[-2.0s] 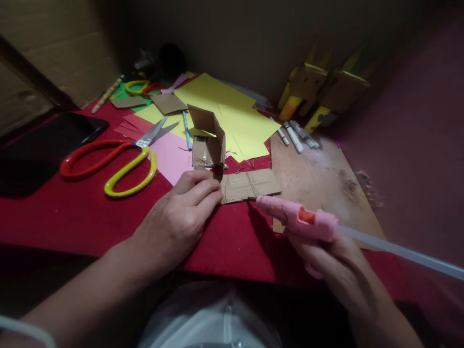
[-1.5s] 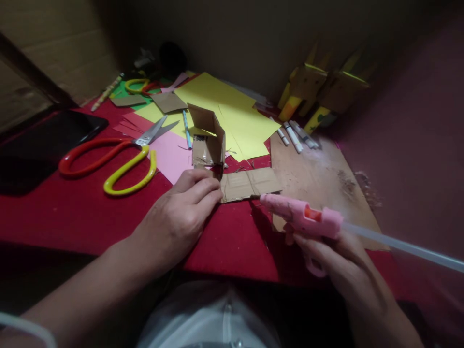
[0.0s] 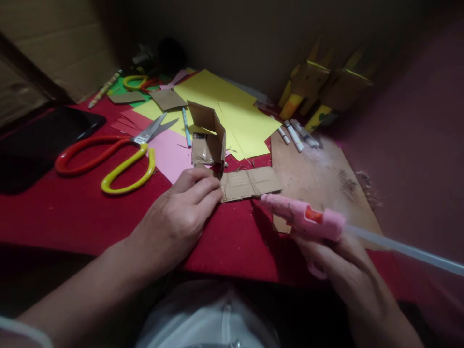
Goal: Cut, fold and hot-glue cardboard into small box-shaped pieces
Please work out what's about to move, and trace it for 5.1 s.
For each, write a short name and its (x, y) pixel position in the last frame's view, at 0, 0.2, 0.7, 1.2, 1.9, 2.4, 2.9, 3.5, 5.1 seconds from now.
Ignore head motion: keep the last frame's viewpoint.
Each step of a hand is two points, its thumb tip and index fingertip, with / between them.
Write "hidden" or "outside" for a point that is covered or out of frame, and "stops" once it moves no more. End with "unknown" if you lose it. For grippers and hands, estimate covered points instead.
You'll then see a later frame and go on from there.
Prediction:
pink hot glue gun: (314, 222) (319, 222) (316, 219) (311, 221) (317, 222) (310, 221) (317, 222) (312, 222) (280, 228)
right hand: (297, 228)/(276, 201) (299, 229)/(281, 200) (296, 226)/(280, 198) (293, 229)/(275, 202) (296, 230)/(283, 198) (293, 229)/(274, 202) (297, 229)/(280, 200) (294, 230)/(276, 200) (264, 236)/(243, 207)

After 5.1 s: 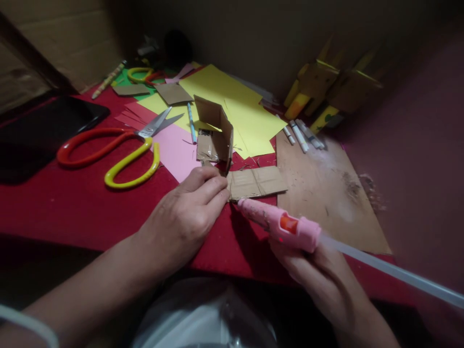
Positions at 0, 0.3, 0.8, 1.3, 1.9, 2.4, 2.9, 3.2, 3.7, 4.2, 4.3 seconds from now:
pink hot glue gun: (289, 229) (288, 230) (325, 236) (356, 206) (361, 211) (365, 215) stops
short creased cardboard strip: (244, 184) (244, 184) (244, 184) (244, 184) (244, 184) (256, 193) (250, 198) (249, 197) hidden hidden hidden
long folded cardboard strip with tape: (218, 129) (218, 129) (218, 129) (218, 129) (217, 133) (255, 138) (245, 141) stops
left hand: (229, 205)/(231, 196) (229, 204)/(231, 195) (228, 204)/(231, 194) (209, 197)/(233, 180) (240, 145)/(222, 148) (257, 174)/(253, 169) (240, 187)/(244, 181) (240, 190)/(245, 182) (238, 187)/(242, 184) (225, 183)/(232, 181) (226, 182)/(231, 182)
right hand: (271, 236)/(251, 206) (273, 240)/(252, 205) (297, 241)/(279, 201) (354, 216)/(356, 206) (338, 202)/(327, 192) (278, 190)/(264, 179) (262, 184)/(269, 189) (261, 186)/(260, 184) (257, 186)/(257, 186) (259, 185)/(254, 182) (259, 185)/(253, 183)

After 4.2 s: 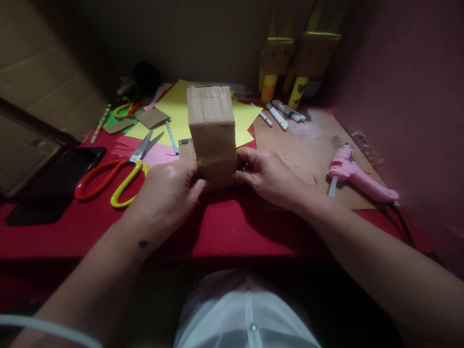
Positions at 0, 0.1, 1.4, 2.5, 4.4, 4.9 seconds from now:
left hand: (201, 180)/(212, 177) (201, 180)/(211, 178) (198, 183)/(202, 184) (198, 186)/(202, 186) unknown
right hand: (235, 174)/(228, 173) (234, 174)/(227, 173) (235, 176)/(222, 169) (229, 177)/(216, 168) (230, 180)/(222, 181) unknown

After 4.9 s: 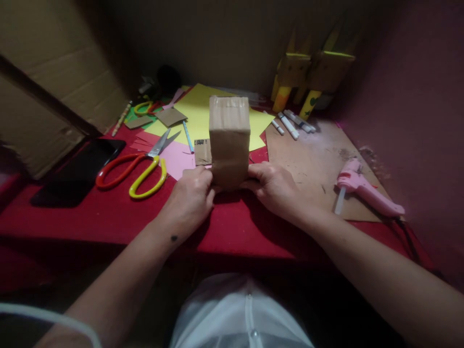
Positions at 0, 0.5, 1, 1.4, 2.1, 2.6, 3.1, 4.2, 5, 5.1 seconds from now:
short creased cardboard strip: hidden hidden hidden (205, 181) (212, 179) (214, 171) stops
left hand: (214, 185)/(218, 185) (225, 177)/(224, 177) (223, 178)/(223, 181) (196, 173)/(188, 168) (211, 192)/(227, 166) (216, 183)/(226, 181) (218, 185)/(225, 181) (214, 181)/(223, 161) (224, 179)/(223, 160) (224, 179)/(223, 161)

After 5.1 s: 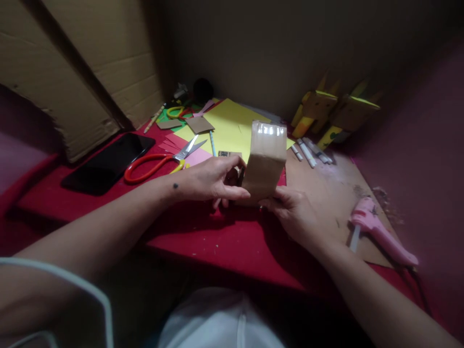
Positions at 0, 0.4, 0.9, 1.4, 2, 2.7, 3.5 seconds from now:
short creased cardboard strip: (241, 184) (241, 183) (239, 183) (239, 182) (272, 190) (272, 189) (252, 194)
long folded cardboard strip with tape: (265, 163) (265, 164) (266, 163) (264, 164) (254, 164) (253, 168) (261, 164)
left hand: (250, 196)/(249, 177) (247, 201)/(248, 178) (246, 201)/(249, 178) (246, 201)/(251, 175) (250, 202)/(239, 179) (252, 209)/(240, 184) (252, 211)/(236, 196)
right hand: (261, 200)/(250, 195) (262, 200)/(254, 200) (261, 200)/(254, 202) (259, 201)/(253, 197) (275, 210)/(282, 206) (272, 209)/(285, 173) (257, 197)/(265, 174)

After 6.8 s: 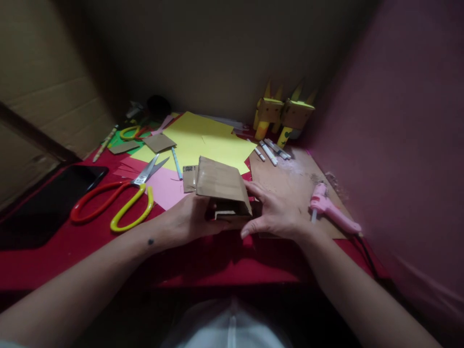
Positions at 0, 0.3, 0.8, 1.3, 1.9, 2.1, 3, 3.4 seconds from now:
long folded cardboard strip with tape: (225, 186) (227, 184) (225, 183) (225, 183) (233, 202) (233, 201) (232, 205) (235, 209)
left hand: (235, 227)/(242, 199) (235, 227)/(235, 213) (238, 226)/(244, 210) (202, 187)/(201, 142) (207, 219)/(220, 194) (209, 218)/(220, 185) (213, 216)/(227, 195) (220, 220)/(215, 212)
right hand: (236, 236)/(229, 179) (240, 235)/(228, 177) (237, 232)/(228, 185) (238, 234)/(228, 187) (237, 231)/(231, 188) (237, 231)/(231, 187) (239, 233)/(228, 187) (242, 230)/(230, 179)

